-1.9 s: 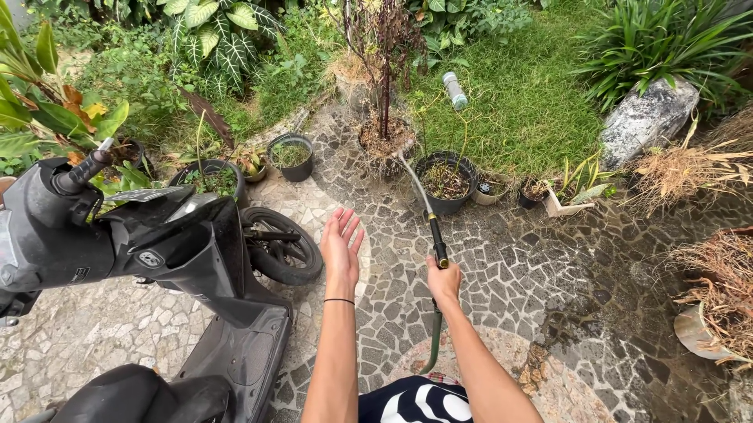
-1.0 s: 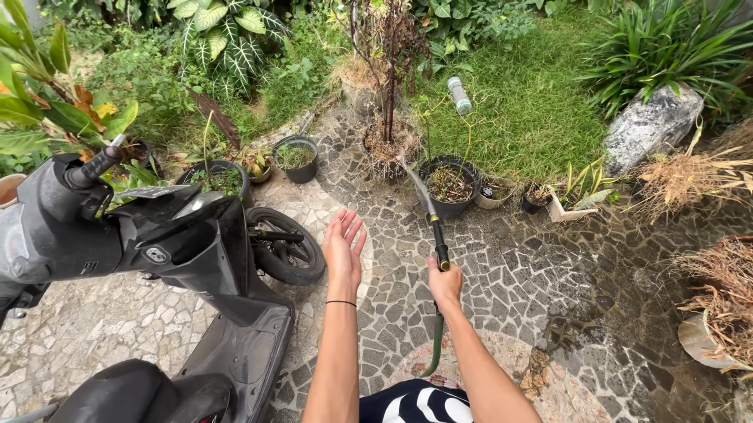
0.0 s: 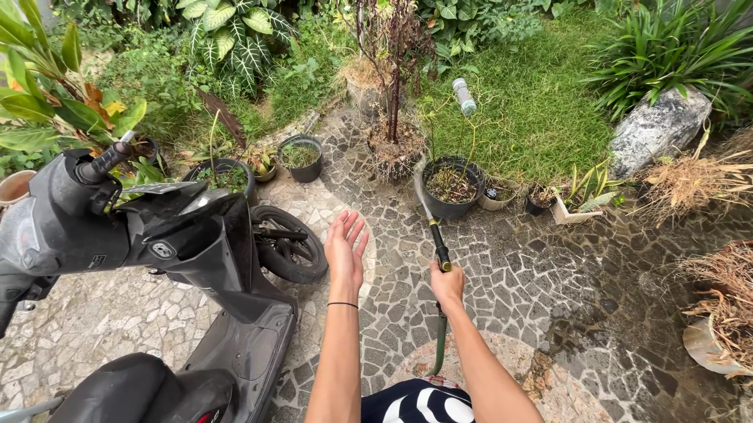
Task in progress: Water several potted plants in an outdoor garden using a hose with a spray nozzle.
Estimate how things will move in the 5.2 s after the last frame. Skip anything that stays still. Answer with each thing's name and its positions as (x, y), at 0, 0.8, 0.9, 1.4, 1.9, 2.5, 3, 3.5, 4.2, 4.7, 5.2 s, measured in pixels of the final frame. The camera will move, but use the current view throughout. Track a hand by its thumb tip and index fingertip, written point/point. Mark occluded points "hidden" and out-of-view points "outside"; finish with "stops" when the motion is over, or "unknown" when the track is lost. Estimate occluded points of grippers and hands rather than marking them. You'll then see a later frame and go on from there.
green garden hose with black spray nozzle: (442, 255) (410, 259) (406, 260) (398, 256) stops
left hand: (336, 221)/(344, 211) (321, 227)/(330, 217) (314, 232)/(322, 222) (292, 244)/(298, 232) stops
right hand: (431, 260)/(435, 274) (400, 269)/(410, 283) (397, 270)/(408, 285) (388, 267)/(399, 282) stops

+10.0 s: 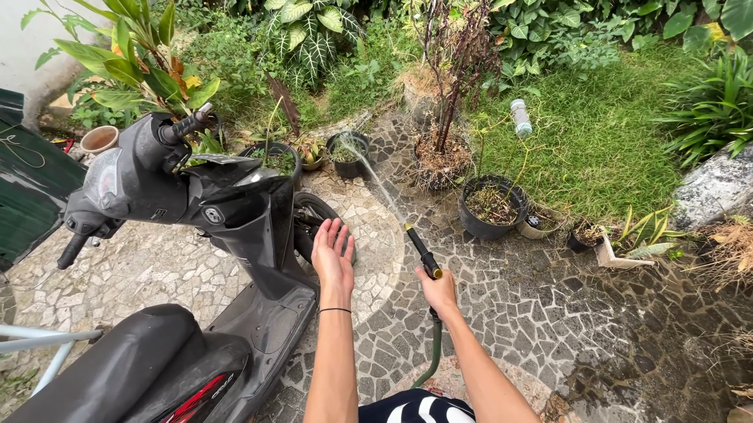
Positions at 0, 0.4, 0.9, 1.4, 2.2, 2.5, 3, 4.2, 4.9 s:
green garden hose with black spray nozzle: (428, 261) (431, 260) (429, 261) (433, 260) (433, 261) (430, 259) (431, 258) (445, 252) (402, 243)
left hand: (321, 230)/(329, 219) (320, 230)/(329, 219) (320, 229)/(328, 218) (320, 229)/(328, 218) (319, 228)/(327, 218) (317, 229)/(325, 218) (317, 230)/(325, 219) (324, 219)/(331, 209) (310, 184)/(324, 174)
right hand: (417, 269)/(424, 287) (419, 270)/(426, 286) (420, 270)/(426, 286) (421, 270)/(427, 285) (420, 270)/(427, 284) (421, 269)/(427, 283) (421, 268)/(427, 283) (432, 253)/(435, 267) (389, 243)/(393, 263)

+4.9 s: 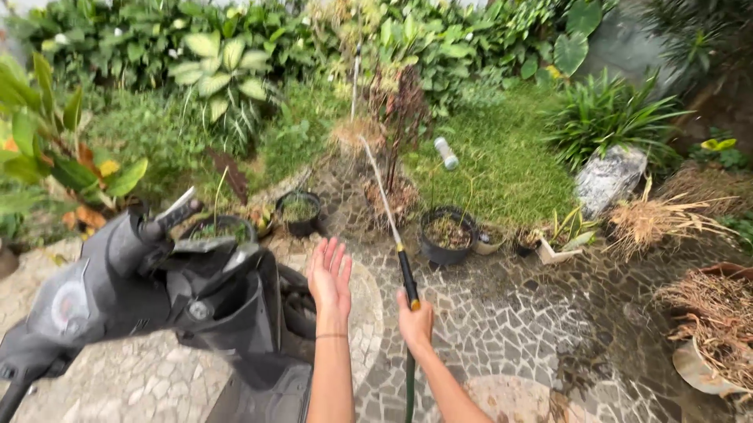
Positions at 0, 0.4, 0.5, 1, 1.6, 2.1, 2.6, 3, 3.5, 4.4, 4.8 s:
green garden hose with black spray nozzle: (411, 288) (411, 282) (409, 278) (412, 274) (413, 277) (418, 275) (437, 291) (438, 305) (423, 261) (409, 261) (405, 265)
left hand: (316, 251)/(324, 238) (303, 249)/(311, 237) (300, 249)/(309, 238) (296, 245)/(305, 232) (292, 245)/(301, 233) (294, 240)/(305, 227) (297, 251)/(310, 237) (289, 279)/(306, 263) (289, 231)/(305, 221) (299, 220)/(311, 210) (294, 219)/(305, 208)
right hand: (399, 290)/(406, 310) (399, 284)/(407, 302) (398, 282)/(405, 301) (399, 279)/(405, 296) (400, 282)/(404, 300) (406, 279)/(411, 297) (423, 294)/(432, 311) (423, 304)/(431, 322) (411, 270)/(420, 281) (399, 269)/(409, 278) (394, 268)/(403, 281)

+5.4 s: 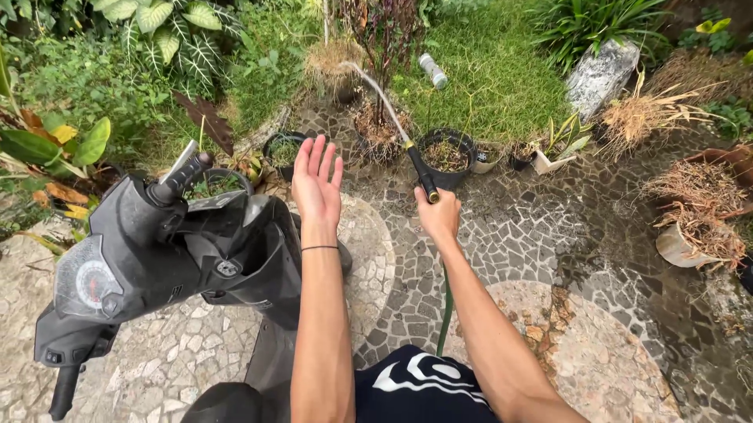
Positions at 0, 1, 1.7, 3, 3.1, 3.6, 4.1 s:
green garden hose with black spray nozzle: (426, 182) (432, 166) (446, 113) (415, 138) (414, 136) (418, 138) (422, 137)
left hand: (300, 152)/(308, 137) (304, 141)/(313, 127) (296, 105)/(307, 96) (294, 122)/(305, 111) (293, 123)/(304, 111) (301, 123)/(311, 114) (305, 121)/(316, 112)
right hand: (418, 189)/(424, 200) (421, 174)/(429, 186) (438, 124)/(445, 137) (410, 151)/(422, 161) stops

